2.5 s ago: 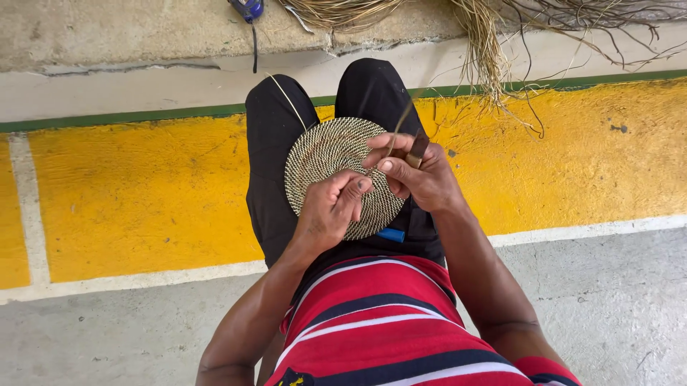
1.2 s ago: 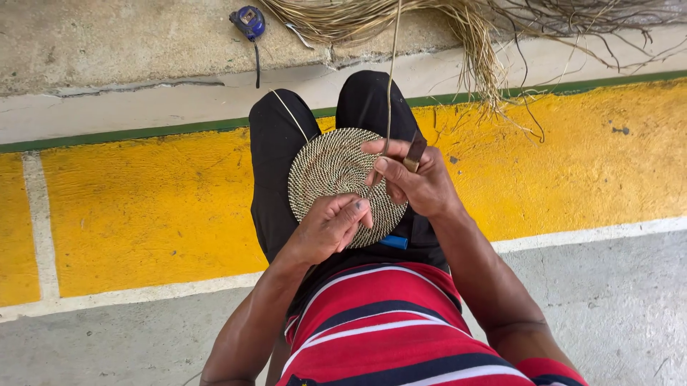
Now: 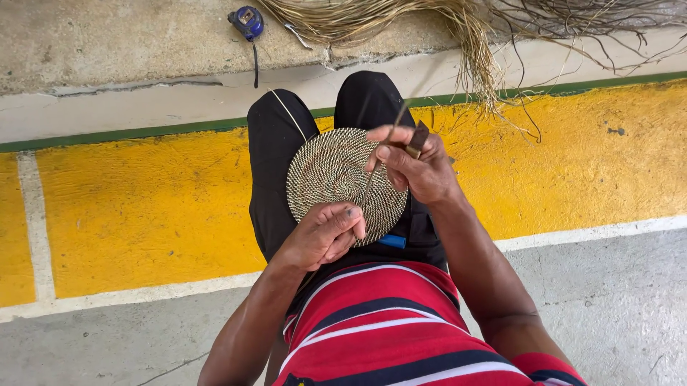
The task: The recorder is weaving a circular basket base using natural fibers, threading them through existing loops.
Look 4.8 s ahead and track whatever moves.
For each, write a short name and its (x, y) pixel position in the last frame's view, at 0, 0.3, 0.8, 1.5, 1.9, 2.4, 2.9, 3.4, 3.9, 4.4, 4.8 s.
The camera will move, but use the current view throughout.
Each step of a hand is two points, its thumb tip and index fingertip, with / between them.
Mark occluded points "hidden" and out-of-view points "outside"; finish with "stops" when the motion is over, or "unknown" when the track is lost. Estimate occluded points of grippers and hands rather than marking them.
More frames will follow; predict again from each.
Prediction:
small wooden-handled knife: (414, 148) (419, 142) (439, 132) (469, 113) (437, 145) (445, 139) (467, 114) (416, 157) (477, 113) (440, 136) (476, 114)
long brownish fiber strand: (376, 172) (376, 169) (388, 175) (399, 168) (386, 183) (386, 187) (389, 177) (363, 185) (365, 189) (358, 194) (315, 210)
left hand: (353, 210)/(357, 237) (352, 209)/(356, 234) (363, 212)/(372, 228) (362, 212)/(369, 222) (367, 209)/(375, 224) (358, 211)/(367, 232) (359, 209)/(368, 222) (369, 190)/(374, 194) (357, 202)/(359, 205) (360, 205)/(360, 204) (308, 218)/(311, 217)
right hand: (382, 148)/(372, 137) (388, 139)/(375, 128) (412, 126)/(399, 118) (450, 96)/(437, 85) (415, 140)/(402, 129) (425, 134)/(411, 119) (444, 102)/(430, 87) (385, 154)/(372, 148) (452, 98)/(438, 91) (405, 136)/(392, 126) (467, 90)/(456, 94)

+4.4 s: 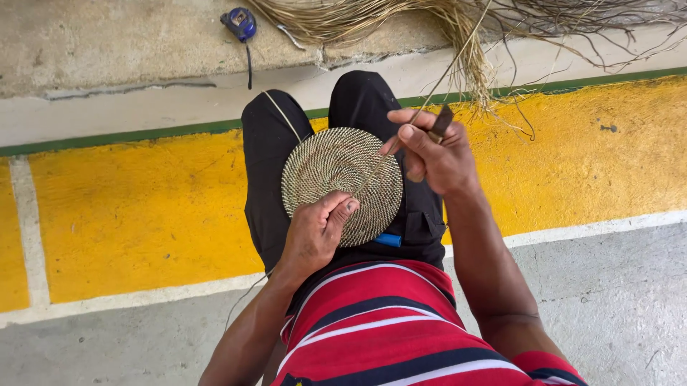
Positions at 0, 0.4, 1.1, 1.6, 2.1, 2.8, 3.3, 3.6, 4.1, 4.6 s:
small wooden-handled knife: (436, 133) (465, 111) (412, 137) (428, 143) (389, 148) (382, 155) (395, 156) (572, 98) (372, 162) (449, 122)
long brownish fiber strand: (354, 193) (311, 210) (277, 238) (226, 241) (207, 291) (226, 290) (226, 288) (208, 300) stops
left hand: (356, 204)/(356, 203) (304, 218)/(307, 217) (221, 222)/(220, 210) (366, 176)/(363, 165) (354, 164)/(367, 168) (362, 180)/(370, 175) (360, 189)/(369, 180) (323, 187)/(332, 184) (346, 191)/(356, 187) (332, 195)/(342, 192)
right hand: (400, 134)/(387, 124) (462, 86)/(451, 90) (392, 126)/(382, 127) (406, 136)/(401, 145) (397, 149)/(387, 153) (386, 159)/(389, 141) (400, 158)/(406, 137) (607, 68)/(605, 62) (373, 167)/(374, 151) (439, 123)/(443, 117)

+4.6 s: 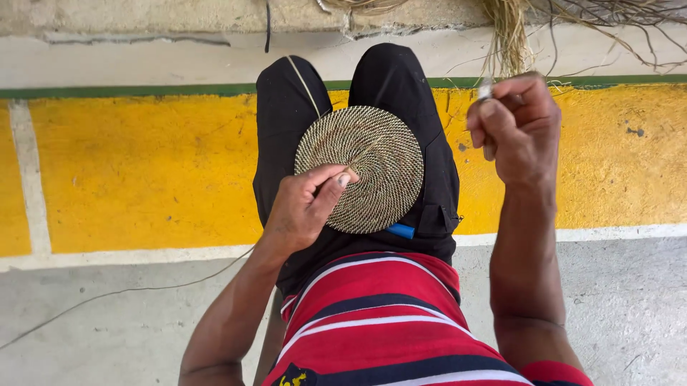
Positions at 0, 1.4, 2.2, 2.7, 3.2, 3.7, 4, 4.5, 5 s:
round woven basket base: (360, 169) (360, 169) (360, 172) (376, 176) (370, 106) (348, 138) (355, 140) (358, 140) (357, 131)
small wooden-handled knife: (487, 113) outside outside outside outside outside outside outside hidden
long brownish fiber strand: (215, 276) (165, 255) (157, 281) (155, 274) (127, 281) (92, 188) (105, 155) (116, 144) (126, 128)
thin pale weaving fiber: (306, 86) (306, 86) (306, 86) (335, 81) (398, 14) (289, 38) outside (297, 35) (283, 16)
left hand: (348, 179)/(358, 176) (265, 172)/(277, 163) (233, 135)/(243, 130) (237, 132)/(248, 129) (214, 133)/(226, 128) (284, 124)/(287, 114) (335, 128)/(340, 113) (345, 124)/(347, 114) (347, 108)/(347, 104)
right hand: (471, 113)/(476, 107) outside (281, 154)/(294, 137) (303, 167)/(316, 138) (407, 142)/(411, 124) (392, 129)/(392, 114) (398, 131)/(397, 116) (397, 132)/(395, 118) (395, 119)/(391, 108)

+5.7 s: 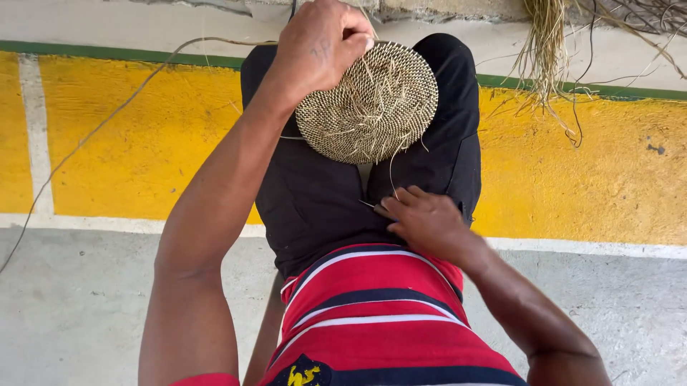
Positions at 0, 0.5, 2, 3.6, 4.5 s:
round woven basket base: (367, 103) (395, 127) (408, 146) (376, 143) (378, 146)
blue-handled awl: (384, 211) (404, 193) (435, 191) (414, 233) (414, 233)
long brownish fiber strand: (156, 71) (173, 104) (199, 119) (145, 82) (147, 81)
thin pale weaving fiber: outside outside (327, 49) (426, 48) (453, 13)
left hand: (370, 38)/(371, 39) (387, 99)/(388, 93) (394, 141)/(408, 121) (385, 100)/(385, 103) (391, 105)/(402, 95)
right hand: (392, 228)/(386, 208) (397, 182)/(390, 170) (445, 174)/(401, 171) (683, 9)/outside (461, 108)/(477, 100)

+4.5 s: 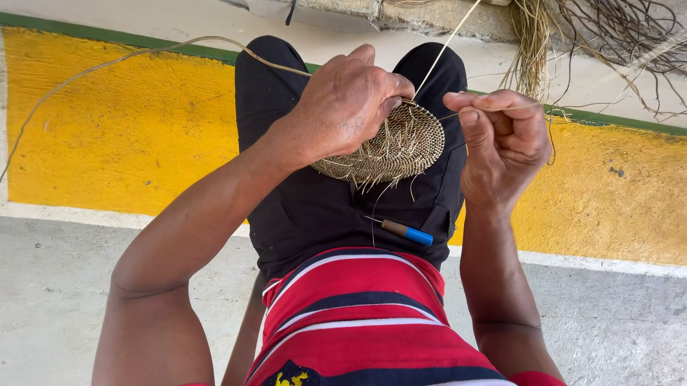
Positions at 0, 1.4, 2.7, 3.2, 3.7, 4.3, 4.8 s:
round woven basket base: (379, 142) (386, 150) (380, 183) (393, 180) (369, 156) (391, 164) (387, 163)
long brownish fiber strand: (145, 50) (154, 60) (171, 117) (176, 136) (357, 68) (176, 43) (177, 21)
thin pale weaving fiber: (467, 16) (510, 31) (383, 296) (427, 137) (459, 78) (454, 84) (463, 83)
left hand: (395, 102)/(407, 93) (399, 117)/(415, 99) (374, 203)/(424, 196) (379, 178)/(392, 146) (349, 71)/(351, 90) (382, 138)/(394, 128) (388, 138)/(390, 128)
right hand: (467, 110)/(483, 103) (408, 127)/(420, 121) (413, 197)/(399, 188) (478, 100)/(471, 111) (410, 156)/(403, 145) stops

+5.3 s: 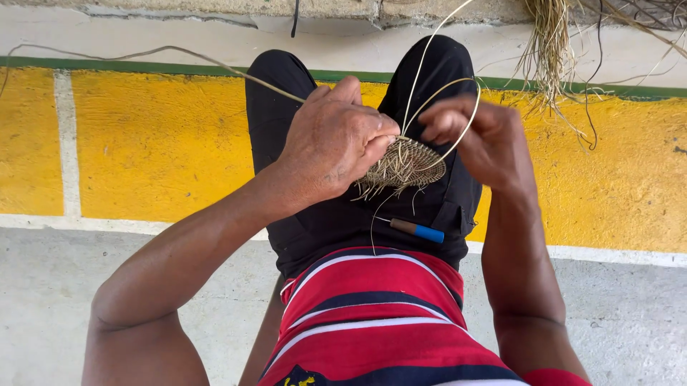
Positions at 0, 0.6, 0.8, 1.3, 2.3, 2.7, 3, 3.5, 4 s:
round woven basket base: (389, 163) (390, 169) (397, 170) (409, 172) (399, 157) (387, 147) (381, 145) (384, 153) (390, 165)
long brownish fiber strand: (172, 47) (190, 55) (191, 64) (207, 74) (192, 55) (188, 49) (189, 54) (194, 64) (196, 96)
thin pale weaving fiber: (470, 79) (362, 203) (373, 211) (430, 83) (439, 62) (445, 50) (435, 27) (538, 210) (572, 247)
left hand: (389, 142)/(392, 139) (390, 146)/(411, 116) (388, 153)/(408, 139) (398, 159)/(423, 144) (401, 120)/(409, 96) (397, 104)/(404, 104) (397, 106)/(405, 102) (399, 113)/(410, 108) (388, 151)/(415, 129)
right hand: (439, 117)/(429, 117) (402, 160)/(407, 158) (430, 143)/(430, 140) outside/(468, 1) unknown

